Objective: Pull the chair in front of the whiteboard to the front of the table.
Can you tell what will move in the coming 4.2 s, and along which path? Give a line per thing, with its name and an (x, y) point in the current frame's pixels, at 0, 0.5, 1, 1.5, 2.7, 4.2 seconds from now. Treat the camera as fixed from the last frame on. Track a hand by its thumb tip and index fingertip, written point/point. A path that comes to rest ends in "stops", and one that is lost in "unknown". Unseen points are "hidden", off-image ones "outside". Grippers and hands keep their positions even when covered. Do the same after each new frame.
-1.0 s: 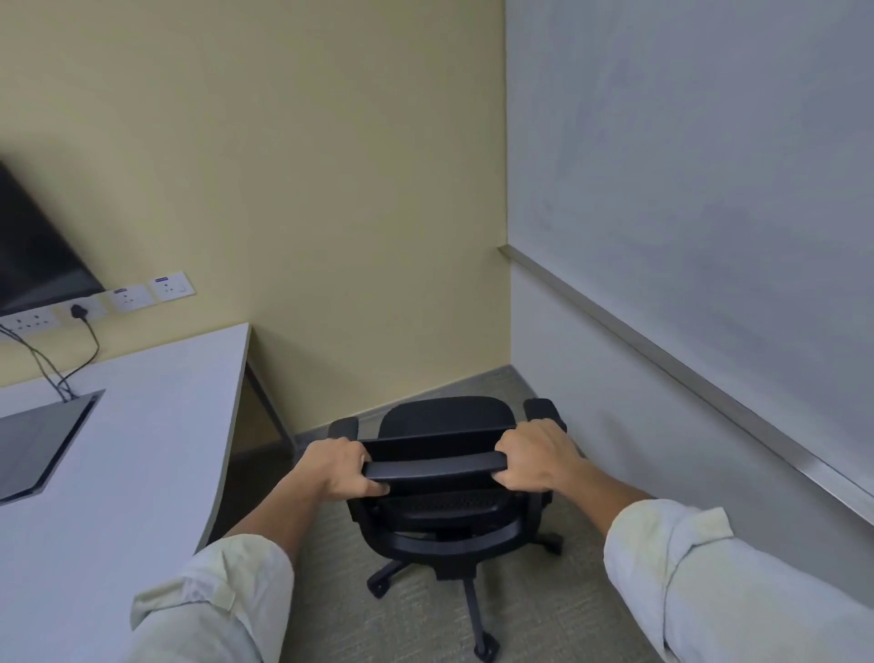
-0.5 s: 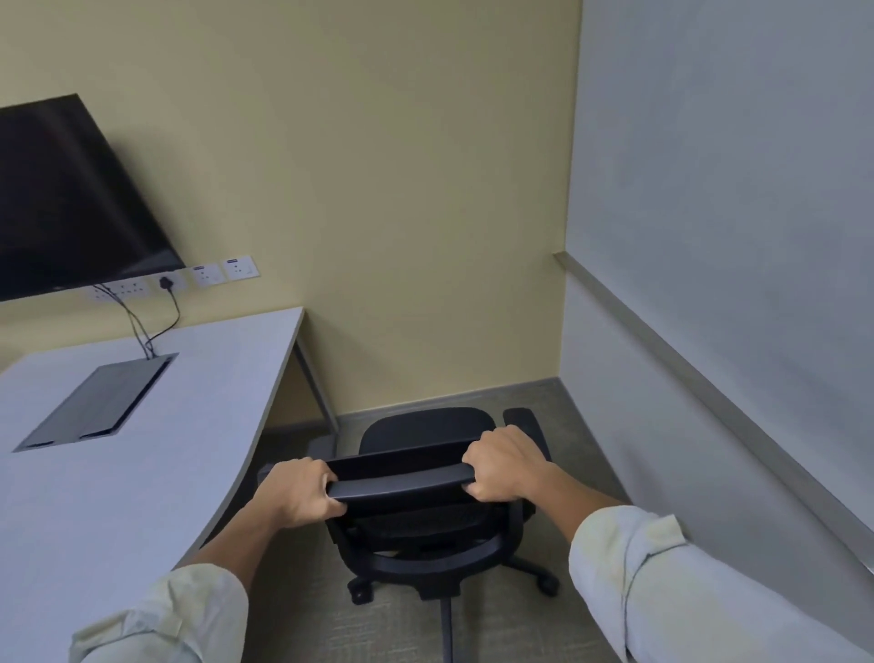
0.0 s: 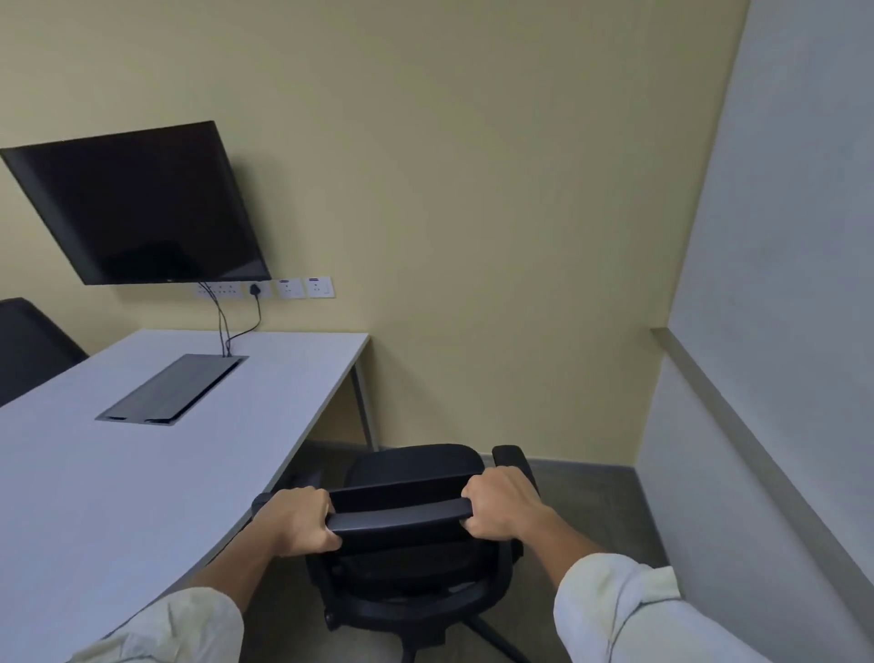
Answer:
black office chair: (410, 550) (458, 478) (467, 444) (421, 414) (386, 359) (386, 342)
left hand: (337, 538)/(318, 541) (404, 487)/(386, 497) (425, 450)/(410, 465) (391, 416)/(378, 431) (374, 355)/(371, 362) (361, 347)/(360, 349)
right hand: (476, 521)/(487, 517) (508, 434)/(507, 430) (499, 397)/(497, 396) (452, 368)/(451, 370) (403, 320)/(401, 320) (390, 316)/(391, 317)

